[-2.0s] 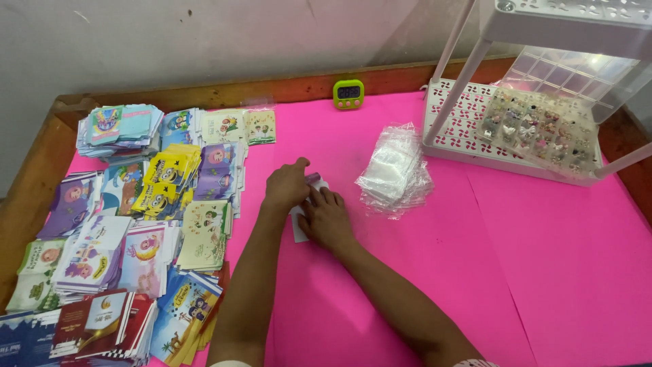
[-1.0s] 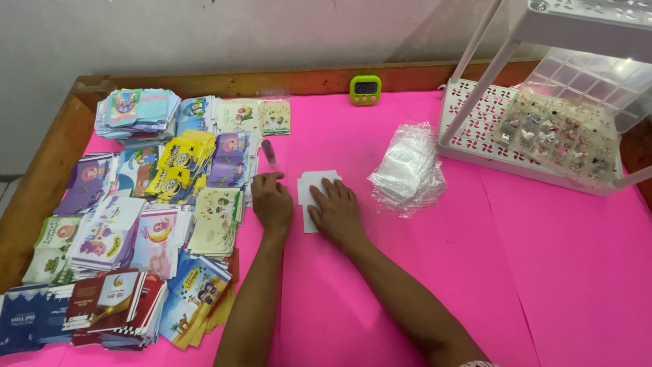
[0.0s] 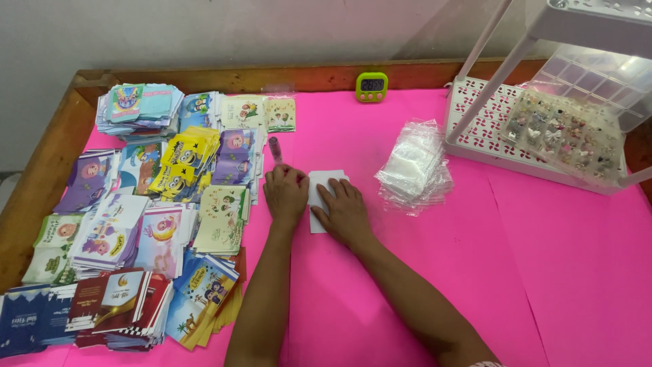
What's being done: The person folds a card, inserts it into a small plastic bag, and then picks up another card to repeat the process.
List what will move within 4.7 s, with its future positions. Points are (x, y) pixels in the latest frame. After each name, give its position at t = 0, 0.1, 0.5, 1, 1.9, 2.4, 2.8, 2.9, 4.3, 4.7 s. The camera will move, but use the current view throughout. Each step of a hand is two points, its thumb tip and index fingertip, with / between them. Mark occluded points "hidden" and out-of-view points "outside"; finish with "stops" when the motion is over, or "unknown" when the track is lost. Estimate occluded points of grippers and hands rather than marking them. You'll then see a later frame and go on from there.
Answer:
left hand: (304, 180)/(302, 180) (304, 179)/(302, 181) (310, 176)/(306, 175) (305, 188)/(302, 161) (311, 200)/(305, 160) (310, 185)/(300, 159) (306, 181)/(301, 159) (306, 180)/(301, 159) (308, 181)/(319, 178) (315, 179)/(320, 183)
right hand: (312, 205)/(319, 187) (312, 206)/(319, 188) (313, 206)/(315, 185) (314, 206)/(313, 186) (317, 205)/(320, 185) (314, 206)/(324, 183) (337, 184)/(334, 166) (339, 185)/(334, 165) (339, 184)/(329, 179) (342, 190)/(324, 182)

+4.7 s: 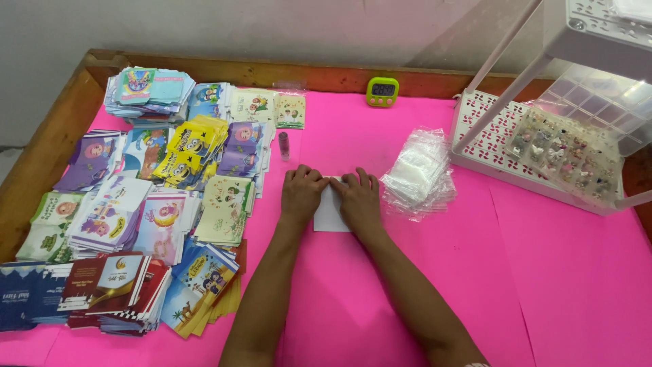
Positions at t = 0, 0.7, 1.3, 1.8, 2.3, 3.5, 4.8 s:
cream illustrated card with white back: (332, 204) (332, 203) (334, 204) (334, 201) (334, 198) (332, 188) (333, 188)
left hand: (322, 178)/(326, 182) (312, 186)/(321, 184) (311, 197)/(321, 186) (305, 202)/(321, 187) (317, 207)/(321, 181) (315, 188)/(318, 168) (323, 190)/(323, 170)
right hand: (348, 191)/(330, 181) (344, 193)/(336, 182) (333, 239)/(335, 188) (333, 226)/(333, 190) (331, 220)/(337, 184) (341, 198)/(340, 182) (345, 197)/(342, 175)

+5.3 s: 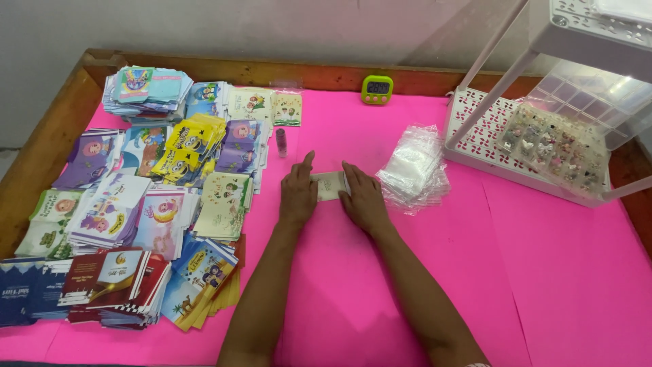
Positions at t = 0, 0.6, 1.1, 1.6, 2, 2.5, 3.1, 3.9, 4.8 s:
cream illustrated card with white back: (328, 186) (335, 169) (333, 173) (329, 174) (329, 178) (327, 180) (328, 177) (330, 181) (326, 167)
small clear plastic bag: hidden hidden hidden hidden hidden (356, 169) (356, 198) (354, 207) (345, 218)
left hand: (311, 183)/(312, 152) (320, 175)/(326, 159) (329, 174)/(314, 149) (322, 181)/(314, 151) (323, 182)/(319, 154) (323, 179)/(330, 181) (327, 174)/(326, 182) (334, 185)/(330, 188) (314, 175)/(324, 164)
right hand: (342, 192)/(344, 162) (343, 195)/(332, 167) (351, 193)/(338, 176) (394, 176)/(396, 160) (407, 176)/(409, 172) (364, 178)/(361, 169) (369, 172)/(357, 164) (343, 200)/(337, 200) (344, 197)/(341, 195)

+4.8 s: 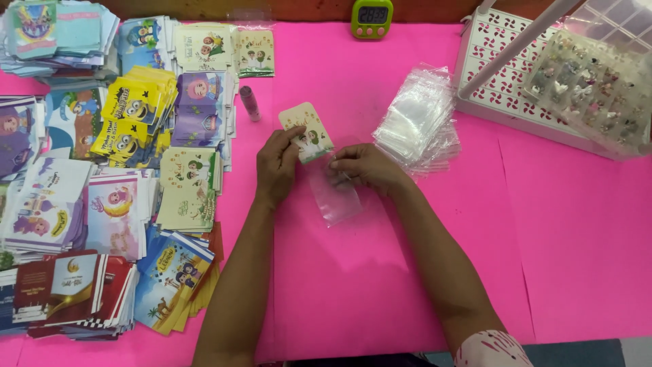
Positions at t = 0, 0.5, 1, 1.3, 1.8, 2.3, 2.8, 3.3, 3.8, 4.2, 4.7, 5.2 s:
cream illustrated card with white back: (306, 131) (306, 126) (305, 120) (306, 119) (294, 113) (306, 128) (304, 134) (305, 138) (312, 141) (318, 150) (320, 157) (324, 168)
small clear plastic bag: (333, 192) (338, 187) (335, 187) (347, 178) (331, 176) (332, 183) (329, 182) (330, 185) (330, 184) (324, 189) (327, 186) (328, 184)
left hand: (292, 144)/(303, 128) (302, 141)/(302, 124) (311, 148)/(298, 122) (312, 147)/(299, 120) (289, 129)/(290, 110) (307, 143)/(300, 128) (302, 142)/(301, 131) (295, 152)/(281, 110) (301, 151)/(291, 112) (294, 140)/(299, 123) (297, 144)/(305, 129) (305, 139)/(314, 142)
right hand: (330, 167)/(328, 163) (332, 167)/(330, 154) (343, 139)/(324, 158) (323, 165)/(320, 155) (332, 158)/(329, 145) (324, 154)/(325, 145) (328, 150)/(328, 143) (327, 154)/(329, 148) (327, 165)/(326, 139) (328, 168)/(326, 142) (327, 169)/(327, 141) (325, 168)/(328, 134)

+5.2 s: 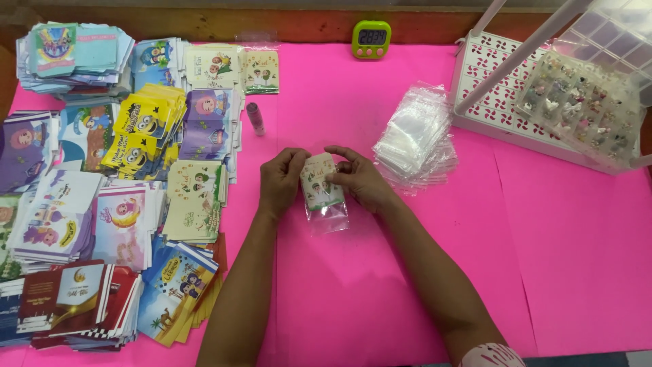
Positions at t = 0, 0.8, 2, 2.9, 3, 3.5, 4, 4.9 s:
cream illustrated card with white back: (321, 181) (324, 191) (329, 191) (329, 193) (328, 191) (322, 169) (312, 159) (272, 91)
small clear plastic bag: (325, 197) (326, 191) (329, 186) (329, 188) (328, 187) (322, 163) (311, 153) (270, 85)
left hand: (303, 154)/(312, 156) (318, 167)/(310, 166) (318, 167)/(315, 167) (321, 171)/(319, 167) (318, 169)/(316, 165) (306, 159)/(291, 133) (295, 154)/(282, 131) (296, 157)/(301, 154)
right hand: (322, 182)/(325, 149) (327, 172)/(329, 160) (323, 188)/(320, 169) (321, 184)/(319, 169) (323, 179)/(322, 165) (333, 166)/(330, 154) (327, 173)/(327, 158) (291, 103)/(288, 104)

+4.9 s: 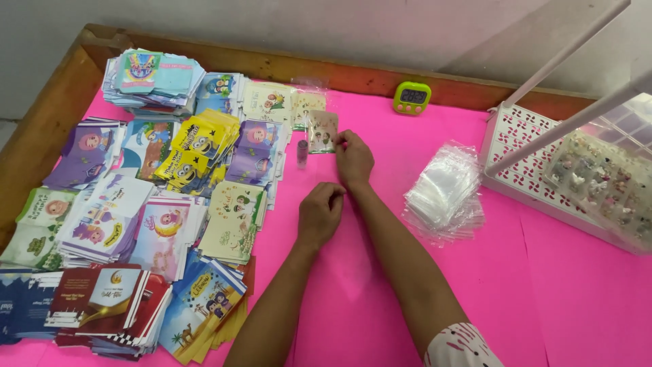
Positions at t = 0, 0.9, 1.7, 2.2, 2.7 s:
cream illustrated card with white back: (323, 131) (308, 110) (309, 110) stops
small clear plastic bag: (323, 125) (309, 103) (310, 102) (309, 104) (315, 104)
right hand: (338, 144)/(336, 144) (306, 131)/(313, 117) (311, 130)/(315, 108) (311, 134)/(321, 107) (304, 132)/(308, 116)

